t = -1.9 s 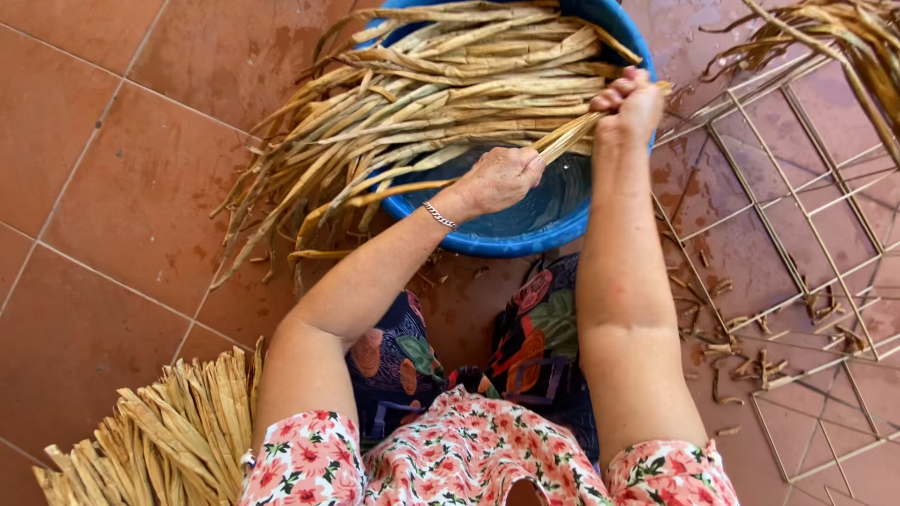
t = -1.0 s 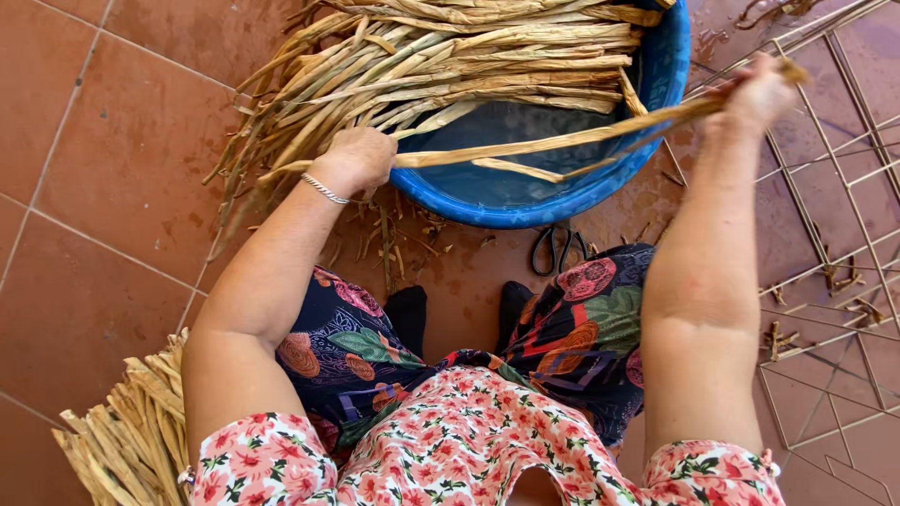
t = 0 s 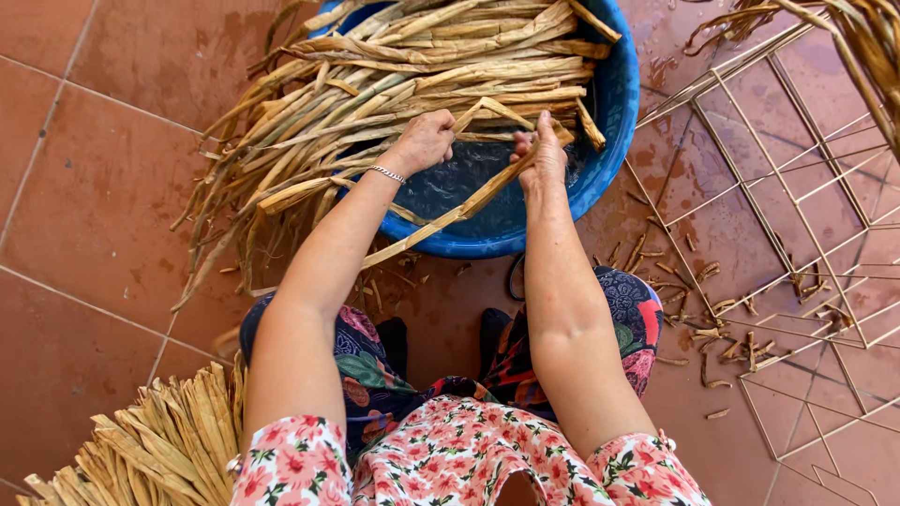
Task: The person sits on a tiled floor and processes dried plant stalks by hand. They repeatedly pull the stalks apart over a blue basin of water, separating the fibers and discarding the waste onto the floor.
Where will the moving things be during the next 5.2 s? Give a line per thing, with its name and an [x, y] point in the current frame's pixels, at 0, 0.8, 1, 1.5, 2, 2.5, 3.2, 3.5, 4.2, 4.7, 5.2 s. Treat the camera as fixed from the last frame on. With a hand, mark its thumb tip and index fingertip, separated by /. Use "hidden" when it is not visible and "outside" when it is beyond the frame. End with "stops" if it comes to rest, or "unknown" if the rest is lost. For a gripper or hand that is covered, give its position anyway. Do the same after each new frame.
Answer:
bunch of dried plant stalks: [481, 197] [475, 155] [459, 148] [472, 138] [487, 156] [554, 118] [563, 162] [571, 162] [492, 198] [477, 204] [488, 157]
left hand: [454, 129]/[458, 133] [469, 57]/[472, 50] [459, 52]/[465, 47] [483, 74]/[481, 78] [515, 85]/[507, 103] [542, 136]/[535, 141] [459, 216]/[448, 223] [411, 196]/[409, 209] [492, 150]/[505, 130] [481, 167]/[475, 167] [486, 83]/[488, 76]
right hand: [548, 101]/[534, 123] [476, 69]/[484, 47] [478, 49]/[461, 46] [500, 41]/[484, 42] [534, 38]/[523, 41] [613, 35]/[614, 33] [772, 85]/[760, 77] [782, 87]/[776, 78] [553, 122]/[545, 127] [526, 126]/[517, 133] [498, 65]/[492, 62]

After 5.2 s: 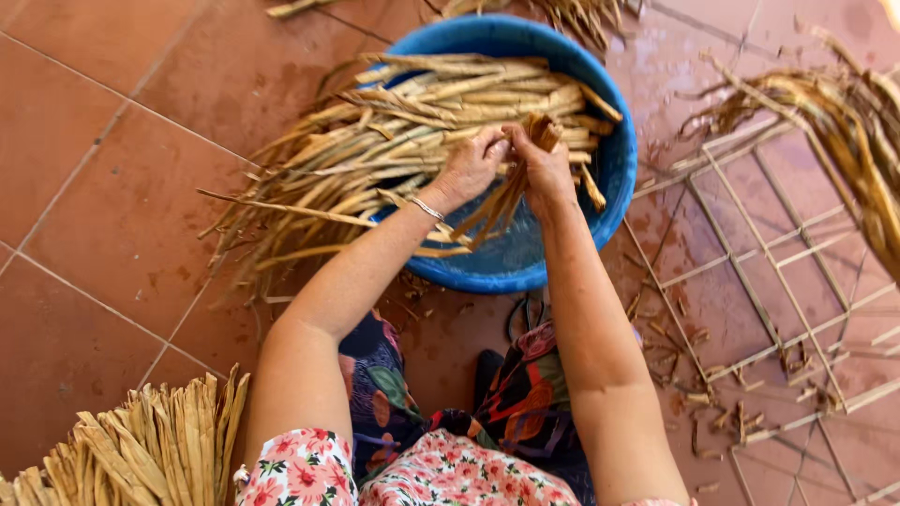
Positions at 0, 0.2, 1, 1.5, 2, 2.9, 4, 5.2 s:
bunch of dried plant stalks: [499, 207] [496, 195] [555, 192] [565, 198] [502, 242] [506, 250] [513, 221] [558, 178]
left hand: [504, 143]/[506, 138] [506, 140]/[504, 149] [502, 220]/[491, 222] [431, 226]/[442, 215] [456, 235]/[443, 225] [492, 231]/[487, 231] [515, 146]/[514, 150] [545, 186]/[534, 201]
right hand: [516, 129]/[511, 127] [513, 119]/[498, 121] [722, 138]/[706, 138] [758, 156]/[738, 152] [555, 186]/[555, 185] [557, 184]/[559, 189] [515, 138]/[521, 146] [605, 111]/[598, 118]

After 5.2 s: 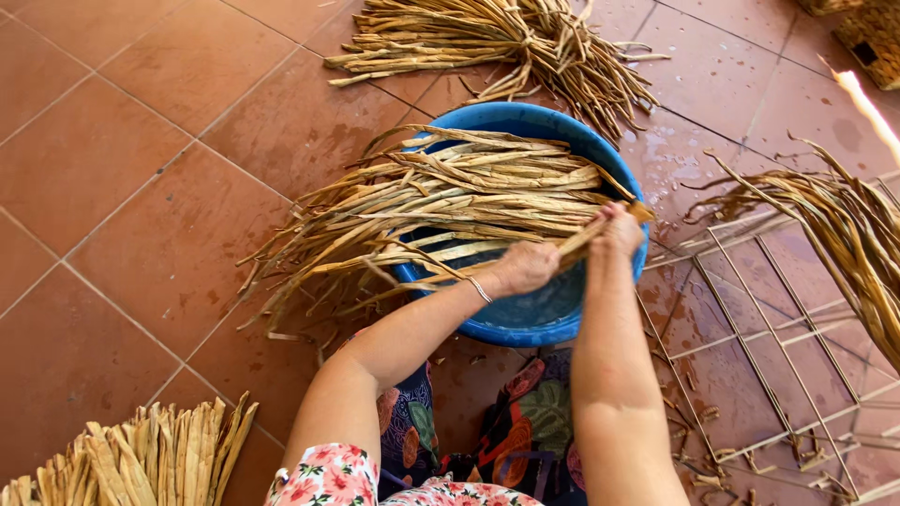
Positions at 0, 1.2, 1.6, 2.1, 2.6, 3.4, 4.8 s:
bunch of dried plant stalks: [574, 245] [605, 280] [557, 302] [550, 304] [527, 277] [521, 245] [576, 239]
left hand: [562, 251]/[550, 264] [441, 277]/[442, 266] [476, 295]/[462, 284] [467, 239]/[473, 236] [453, 256]/[453, 256] [516, 192]/[516, 188] [555, 255]/[545, 257]
right hand: [619, 190]/[613, 196] [803, 261]/[788, 258] [566, 237]/[570, 233] [549, 234]/[556, 244] [552, 209]/[550, 208] [529, 186]/[525, 179] [639, 188]/[629, 191]

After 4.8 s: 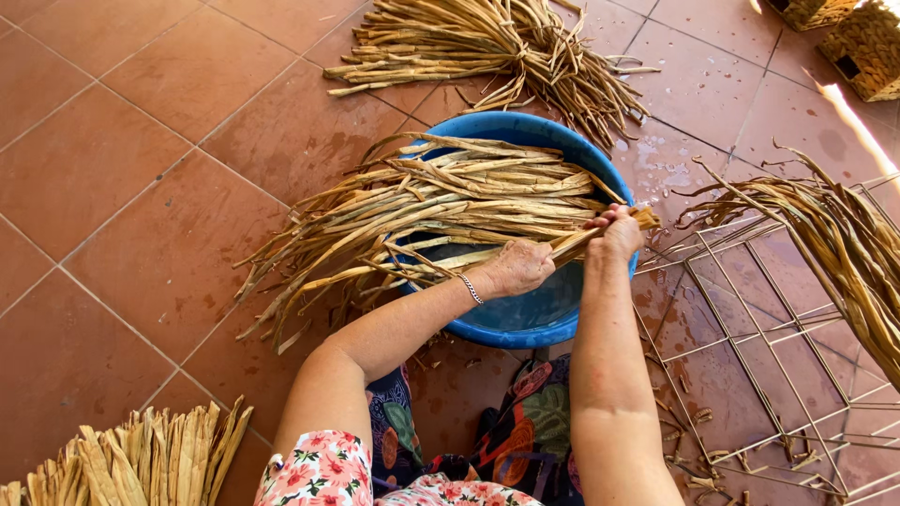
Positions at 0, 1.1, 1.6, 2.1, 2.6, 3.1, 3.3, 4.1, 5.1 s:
bunch of dried plant stalks: [570, 245] [546, 306] [500, 334] [533, 285] [538, 266] [566, 260] [585, 276] [534, 299] [537, 265]
left hand: [549, 260]/[540, 262] [465, 335]/[467, 308] [490, 238]/[494, 230] [497, 242]/[494, 240] [537, 209]/[537, 211] [543, 256]/[536, 260] [528, 281]/[519, 284] [483, 261]/[482, 241] [528, 231]/[530, 222]
right hand: [630, 195]/[620, 198] [554, 232]/[555, 233] [489, 296]/[503, 294] [579, 225]/[571, 223] [546, 200]/[535, 198] [632, 205]/[621, 207] [692, 232]/[689, 228] [537, 241]/[539, 236] [555, 206]/[561, 202]

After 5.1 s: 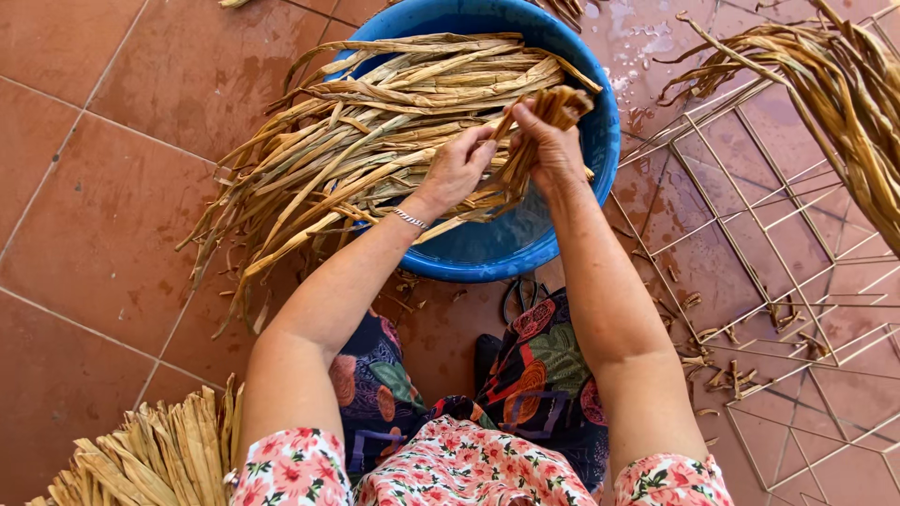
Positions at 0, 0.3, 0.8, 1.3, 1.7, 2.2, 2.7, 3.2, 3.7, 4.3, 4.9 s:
bunch of dried plant stalks: [509, 180] [501, 181] [528, 173] [572, 190] [582, 194] [528, 209] [490, 235] [512, 200] [509, 172] [512, 152] [558, 176]
left hand: [493, 143]/[494, 132] [492, 123]/[494, 124] [510, 154]/[506, 164] [494, 207]/[482, 213] [419, 210]/[413, 216] [445, 249]/[452, 218] [454, 162]/[464, 138] [461, 151]/[458, 162] [481, 125]/[485, 118] [496, 152]/[489, 147] [504, 204]/[494, 207]
right hand: [519, 108]/[526, 101] [498, 115]/[490, 118] [559, 83]/[559, 88] [708, 113]/[700, 119] [773, 151]/[765, 155] [550, 116]/[565, 103] [474, 186]/[474, 177] [568, 126]/[556, 129] [508, 101]/[512, 92] [529, 98]/[522, 101] [675, 96]/[667, 102]

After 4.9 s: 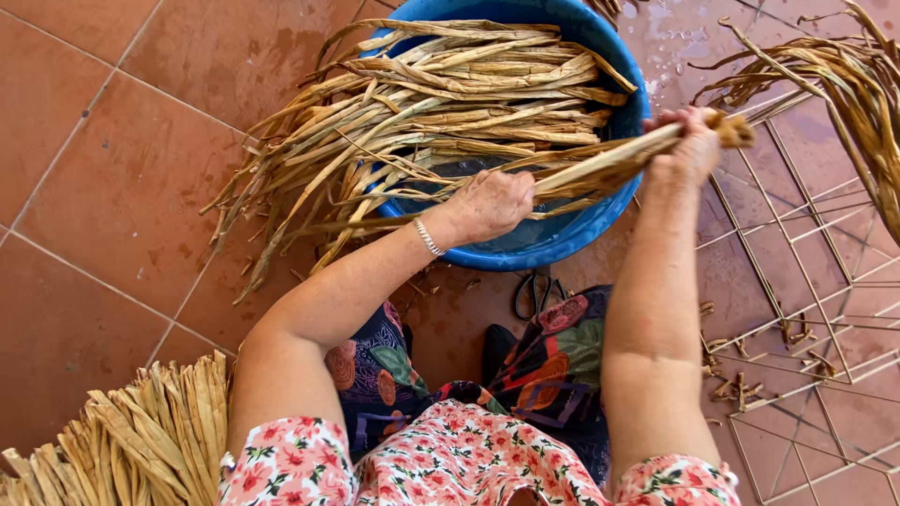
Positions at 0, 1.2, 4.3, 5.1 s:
bunch of dried plant stalks: [584, 173] [619, 189] [767, 189] outside
left hand: [529, 195]/[517, 198] [413, 185]/[408, 185] [524, 214]/[520, 201] unknown

